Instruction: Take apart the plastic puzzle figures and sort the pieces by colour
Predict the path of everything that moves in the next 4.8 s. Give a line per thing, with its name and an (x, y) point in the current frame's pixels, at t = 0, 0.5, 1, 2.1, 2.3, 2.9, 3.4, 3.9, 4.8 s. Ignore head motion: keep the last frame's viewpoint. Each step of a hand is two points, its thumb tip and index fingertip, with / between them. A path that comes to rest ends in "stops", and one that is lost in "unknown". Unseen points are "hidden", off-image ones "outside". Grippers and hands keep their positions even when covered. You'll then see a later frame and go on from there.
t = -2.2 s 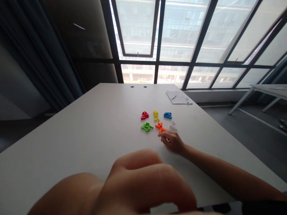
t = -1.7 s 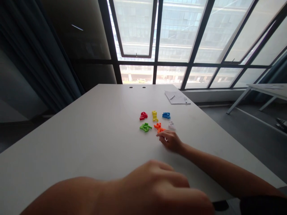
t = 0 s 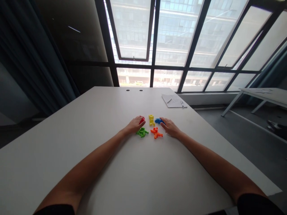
red puzzle pieces: (142, 120) (145, 121) (141, 123) (136, 121) (134, 121) (136, 121) (136, 119) (134, 121) (106, 122)
green square puzzle piece: (142, 133) (141, 135) hidden hidden hidden hidden hidden hidden (130, 136)
orange puzzle pieces: (156, 133) (148, 135) hidden (145, 141) (142, 140) (143, 131) hidden hidden hidden
left hand: (145, 121)/(144, 118) (148, 123)/(148, 117) (157, 145)/(159, 134) (146, 146)/(145, 120) (146, 147)/(146, 120) (139, 128)/(135, 119) (148, 142)/(148, 124) (153, 128)/(153, 122) (127, 117)/(127, 118)
right hand: (159, 124)/(158, 119) (147, 121)/(146, 116) (149, 115)/(147, 117) (146, 144)/(144, 117) (144, 143)/(140, 118) (150, 141)/(149, 122) (152, 135)/(147, 130) (157, 128)/(155, 124) (156, 129)/(154, 128)

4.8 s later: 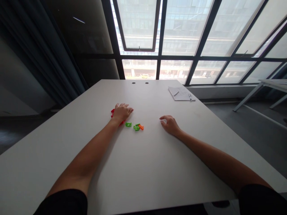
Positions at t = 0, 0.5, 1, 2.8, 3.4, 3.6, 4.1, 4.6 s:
red puzzle pieces: (113, 113) (114, 113) (113, 111) hidden (108, 118) stops
green square puzzle piece: (136, 127) (131, 125) (125, 123) (123, 126) stops
orange puzzle pieces: hidden (120, 121) hidden (114, 129) stops
left hand: (133, 109)/(132, 110) (144, 122)/(147, 117) (138, 114)/(135, 109) (129, 119)/(127, 112) (131, 128)/(135, 115) (143, 136)/(147, 121) (149, 150)/(149, 128) (148, 150)/(149, 130)
right hand: (162, 121)/(159, 120) (162, 121)/(159, 121) (161, 121)/(158, 121) (161, 122)/(158, 121) (161, 122)/(159, 122) (163, 121)/(160, 121) (154, 145)/(152, 126) (153, 145)/(152, 128)

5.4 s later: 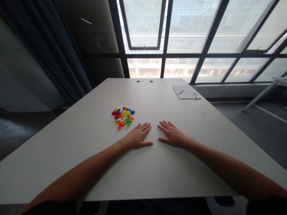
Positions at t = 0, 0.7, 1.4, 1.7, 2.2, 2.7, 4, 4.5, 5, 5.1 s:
light blue puzzle piece: (132, 112) (132, 112) (132, 112) (132, 112) (148, 114) (161, 121) (167, 117) stops
large yellow puzzle piece: hidden hidden (147, 123) (159, 131) stops
red puzzle pieces: (116, 115) (117, 116) (126, 123) (131, 127) (144, 138) stops
green square puzzle piece: (128, 122) (128, 122) (147, 140) (158, 153) (159, 156) stops
orange puzzle pieces: (120, 124) (120, 124) (126, 137) (132, 144) (130, 144) (131, 144) (138, 147) stops
white puzzle piece: hidden hidden (135, 135) (139, 144) (146, 148) stops
left hand: (153, 145)/(152, 127) (120, 106)/(119, 105) (143, 121)/(146, 118) (155, 130)/(158, 125) (142, 125)/(145, 123) (126, 145)/(125, 137) (147, 131)/(149, 130) (145, 131)/(148, 130) (147, 128)/(148, 128) (146, 127)/(147, 126)
right hand: (158, 139)/(157, 126) (166, 126)/(163, 124) (166, 124)/(162, 120) (164, 122)/(158, 116) (150, 116)/(145, 113) (160, 124)/(157, 122) (168, 118)/(164, 114) (153, 131)/(148, 132) (151, 130)/(147, 130) (152, 130)/(147, 130)

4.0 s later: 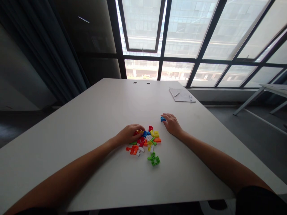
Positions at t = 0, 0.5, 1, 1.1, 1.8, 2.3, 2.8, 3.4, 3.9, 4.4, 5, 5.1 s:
dark blue puzzle pieces: (146, 134) (145, 135) (145, 133) (145, 133) (144, 133) (161, 121) (163, 124) (166, 122) stops
left hand: (143, 134)/(144, 133) (141, 134)/(143, 133) (143, 131)/(143, 130) (141, 129)/(142, 128) (141, 128)/(142, 128) (141, 129)/(142, 129) (141, 129)/(142, 130) (141, 129)/(142, 130) stops
right hand: (164, 121)/(161, 116) (149, 133)/(144, 135) (147, 132)/(143, 132) (147, 133)/(142, 132) (146, 133)/(141, 132) (162, 121)/(157, 116) (165, 123)/(163, 121) (163, 124)/(163, 114) (164, 123)/(164, 115) (163, 123)/(162, 116) (158, 134)/(155, 131) (158, 133)/(155, 130)

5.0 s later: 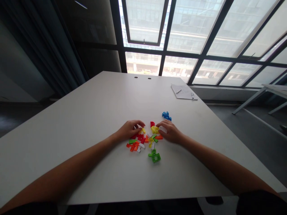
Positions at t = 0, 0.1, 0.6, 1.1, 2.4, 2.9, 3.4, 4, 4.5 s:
large yellow puzzle piece: (155, 130) (155, 129) (156, 128) (160, 127) (157, 113) (154, 112) stops
small yellow puzzle piece: (143, 130) (144, 129) (145, 130) (144, 129) (144, 121) (151, 116) stops
thin yellow puzzle piece: (151, 142) (151, 142) (151, 142) (151, 142) (151, 142) (151, 142) (151, 142) (151, 143) (158, 123)
left hand: (141, 129)/(144, 127) (142, 128)/(144, 126) (144, 131)/(144, 127) (143, 131)/(144, 128) (141, 121)/(145, 118) (148, 116)/(150, 113) (149, 117)/(150, 112) (142, 137)/(150, 135) (143, 134)/(149, 135)
right hand: (159, 130)/(156, 128) (159, 130)/(156, 127) (152, 130)/(154, 123) (159, 130)/(157, 123) (157, 116)/(152, 110) (154, 114)/(150, 108) (158, 130)/(156, 130) (152, 143)/(151, 141) (158, 122)/(160, 122)

